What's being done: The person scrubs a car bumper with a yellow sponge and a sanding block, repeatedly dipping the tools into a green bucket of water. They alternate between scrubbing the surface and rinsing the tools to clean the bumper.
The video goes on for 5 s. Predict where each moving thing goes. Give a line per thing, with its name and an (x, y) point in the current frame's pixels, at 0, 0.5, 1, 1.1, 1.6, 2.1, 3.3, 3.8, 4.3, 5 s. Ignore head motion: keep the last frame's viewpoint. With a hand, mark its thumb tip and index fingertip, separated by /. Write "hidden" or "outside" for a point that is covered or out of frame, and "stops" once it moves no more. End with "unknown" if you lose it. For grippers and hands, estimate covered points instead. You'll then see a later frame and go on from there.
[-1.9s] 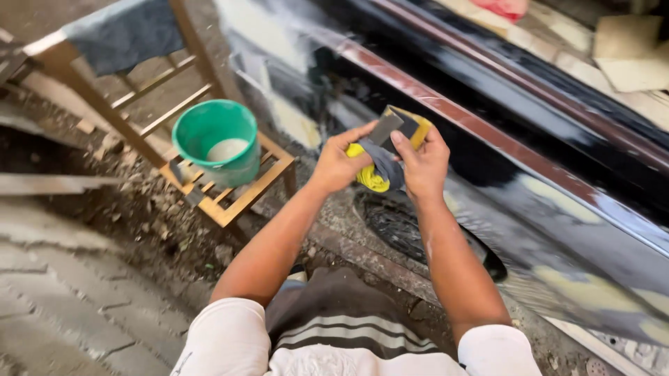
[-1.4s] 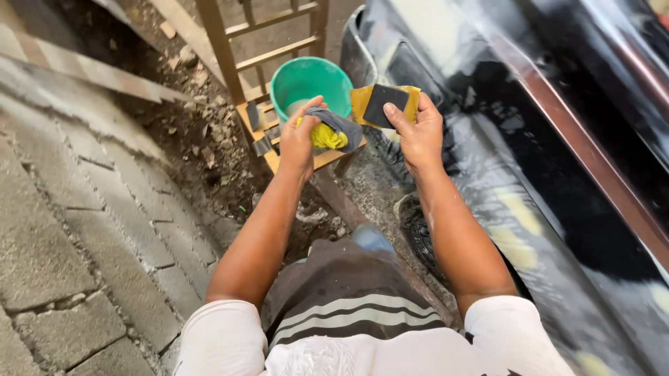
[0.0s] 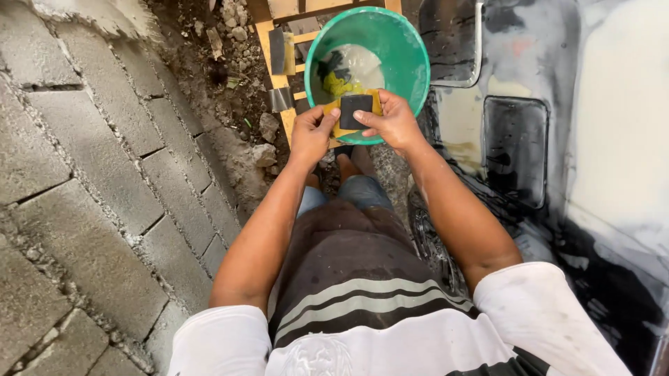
yellow and grey cloth: (336, 77) (336, 77) (336, 77) (336, 77) (336, 77) (336, 77) (336, 77) (336, 77) (343, 90) (369, 118)
sanding block with yellow-backed sandpaper: (355, 112) (368, 117) (370, 113) (369, 112) (370, 109) (372, 118) (375, 136) (368, 130) (357, 117) (349, 113)
left hand: (337, 112)/(338, 121) (356, 119)/(356, 95) (361, 121)/(356, 98) (361, 120)/(351, 99) (363, 118)/(361, 111) (364, 127)/(359, 104) (373, 156)/(369, 136) (370, 152)/(366, 136) (366, 133)/(351, 123) (357, 130)/(344, 122)
right hand: (356, 114)/(356, 101) (380, 106)/(373, 101) (383, 101)/(387, 101) (383, 100)/(389, 100) (381, 104)/(384, 100) (370, 134)/(374, 110) (376, 135)/(373, 132) (382, 116)/(376, 116) (358, 105)/(356, 98) (371, 137)/(372, 139)

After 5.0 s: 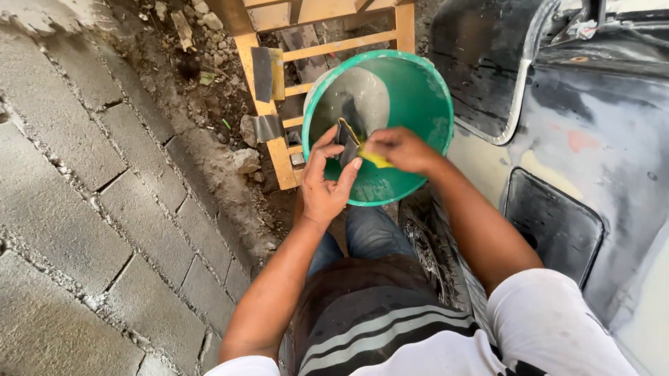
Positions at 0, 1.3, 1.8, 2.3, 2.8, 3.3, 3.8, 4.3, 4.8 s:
yellow and grey cloth: (372, 155) (441, 209) (374, 138) (434, 171) outside outside outside outside outside
sanding block with yellow-backed sandpaper: (347, 143) (343, 121) (336, 118) (374, 142) (484, 232) outside outside outside outside
left hand: (357, 163)/(342, 153) (349, 126)/(339, 125) (352, 127)/(341, 128) (373, 145)/(369, 146) (493, 223)/(487, 218) outside outside outside outside
right hand: (368, 152)/(368, 153) (428, 169)/(419, 146) (379, 83)/(359, 86) (392, 112)/(384, 97) (534, 211)/(539, 197) outside outside outside outside

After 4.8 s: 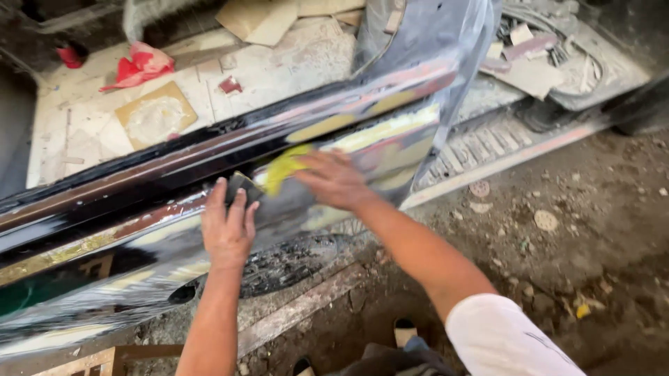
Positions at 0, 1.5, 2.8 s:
yellow and grey cloth: (286, 167) (397, 139) (455, 113)
sanding block with yellow-backed sandpaper: (243, 191) (277, 193) (365, 152)
left hand: (253, 203)/(237, 191) (283, 207)/(281, 196) (350, 176)/(359, 156)
right hand: (312, 183)/(293, 171) (389, 151)/(395, 140) (446, 117)/(454, 109)

